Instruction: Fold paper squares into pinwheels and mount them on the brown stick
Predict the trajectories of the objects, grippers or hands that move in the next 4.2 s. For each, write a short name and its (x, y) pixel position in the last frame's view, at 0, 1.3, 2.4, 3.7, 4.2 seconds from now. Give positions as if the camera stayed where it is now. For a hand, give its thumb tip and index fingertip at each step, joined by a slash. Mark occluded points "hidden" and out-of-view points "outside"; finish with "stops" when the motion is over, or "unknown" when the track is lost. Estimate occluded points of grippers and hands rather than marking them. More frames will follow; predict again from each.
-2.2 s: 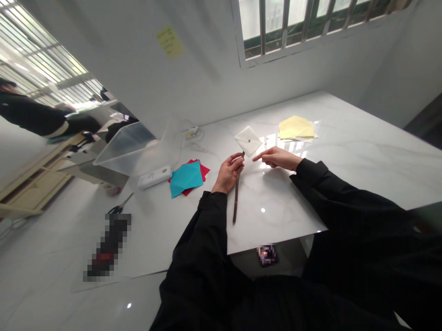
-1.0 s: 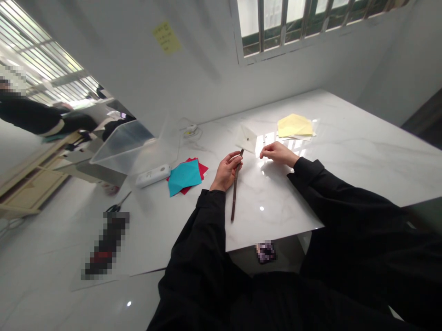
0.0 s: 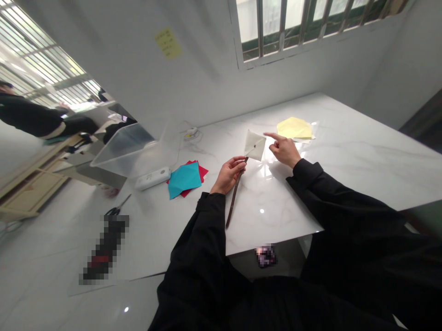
cream folded paper: (255, 145) (247, 142) (246, 142) (251, 143) (251, 143)
right hand: (273, 147)/(266, 140) (264, 155)/(259, 150) (265, 154)/(261, 154) (271, 152)/(268, 155) (270, 152)/(265, 148)

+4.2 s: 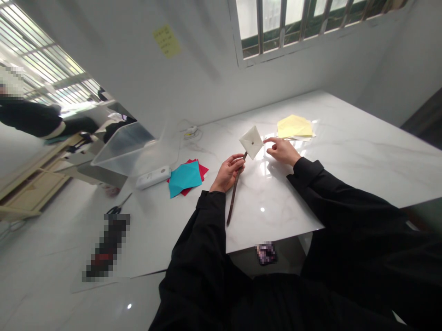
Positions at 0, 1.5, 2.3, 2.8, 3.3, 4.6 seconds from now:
cream folded paper: (251, 142) (222, 150) (226, 152) (232, 154) (234, 155) (239, 155)
brown stick: (234, 190) (257, 189) (261, 191) (262, 197) (260, 202) (255, 194)
small metal pin: (252, 143) (224, 150) (227, 152) (232, 154) (234, 156) (239, 155)
left hand: (245, 161)/(243, 156) (219, 151)/(220, 147) (224, 150)/(227, 147) (230, 150)/(232, 148) (232, 152)/(232, 150) (227, 151)/(231, 151)
right hand: (270, 151)/(265, 146) (246, 183)/(249, 188) (240, 155)/(240, 162) (240, 156)/(242, 156) (241, 157)/(244, 157) (244, 152)/(252, 157)

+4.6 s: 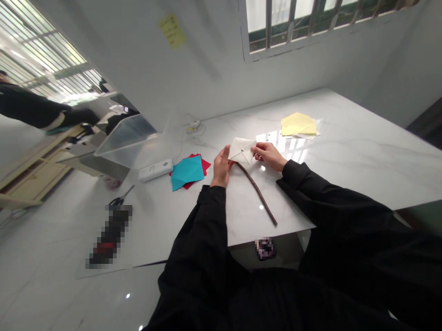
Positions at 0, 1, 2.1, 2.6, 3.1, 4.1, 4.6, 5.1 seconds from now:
cream folded paper: (242, 151) (244, 153) (240, 157) (235, 156) (231, 152) (233, 146) (235, 146) (238, 144)
small metal pin: (242, 151) (244, 154) hidden hidden (242, 171) (264, 141) hidden hidden
left hand: (230, 146)/(233, 146) (243, 156)/(241, 151) (241, 155)/(239, 152) (243, 156)/(240, 154) (231, 151)/(227, 149) (229, 147)/(226, 143) (237, 156)/(219, 139) unknown
right hand: (248, 148)/(254, 153) (251, 150)/(256, 155) (248, 154)/(250, 153) (237, 162)/(235, 159) (241, 174)/(242, 172) (265, 142)/(261, 142) (243, 157)/(250, 132) (247, 145)/(249, 150)

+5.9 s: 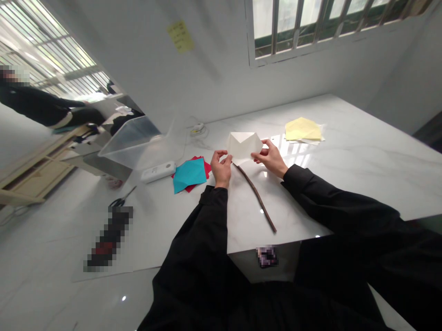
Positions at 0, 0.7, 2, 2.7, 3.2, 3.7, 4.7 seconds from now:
cream folded paper: (244, 147) (249, 150) (248, 149) (297, 112) (303, 132) stops
left hand: (233, 155)/(225, 153) (236, 158)/(232, 148) (232, 156)/(230, 146) (224, 154)/(223, 146) (228, 155)/(228, 149) (234, 157)/(234, 151) (201, 175)/(193, 164)
right hand: (250, 154)/(258, 146) (258, 148)/(264, 141) unknown

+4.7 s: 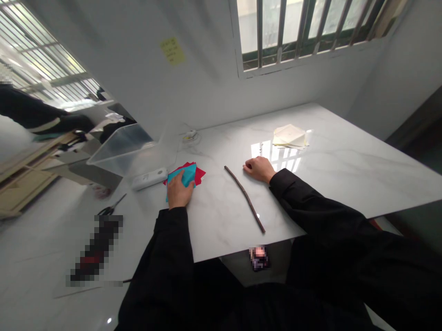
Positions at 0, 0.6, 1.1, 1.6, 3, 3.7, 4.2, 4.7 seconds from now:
teal paper square: (184, 176) (181, 147) (230, 163) (229, 159) (237, 164) (237, 167) (247, 154) (243, 155)
left hand: (193, 181)/(186, 171) (175, 148)/(171, 144) (221, 156)/(218, 158) unknown
right hand: (244, 166)/(249, 171) (244, 165)/(249, 171) (246, 164)/(249, 168) (244, 159)/(245, 168) (240, 161)/(239, 163) (237, 167)/(240, 171) (246, 154)/(247, 158) (243, 160)/(244, 162)

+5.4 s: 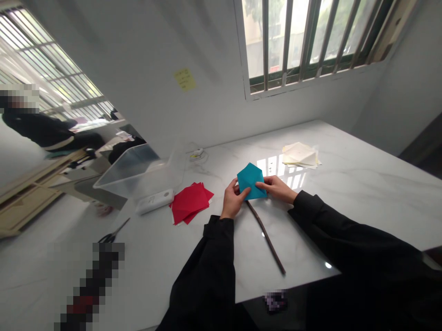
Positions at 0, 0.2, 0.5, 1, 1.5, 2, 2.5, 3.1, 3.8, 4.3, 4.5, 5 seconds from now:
teal paper square: (251, 181) (251, 181) (250, 181) (250, 186) (250, 189) (249, 189) (254, 190) (253, 185) stops
left hand: (253, 187)/(245, 178) (253, 188)/(247, 180) (252, 187)/(245, 179) (247, 187)/(241, 175) (247, 181)/(238, 173) (253, 187)/(245, 177) (258, 192)/(250, 179) (250, 184)/(243, 177) (256, 186)/(253, 184) stops
right hand: (254, 183)/(258, 190) (254, 184)/(258, 190) (253, 187)/(256, 191) (253, 191)/(257, 195) (253, 193)/(258, 197) (253, 193)/(258, 196) (255, 182)/(260, 186) (254, 186)/(254, 186) (258, 179)/(261, 185) stops

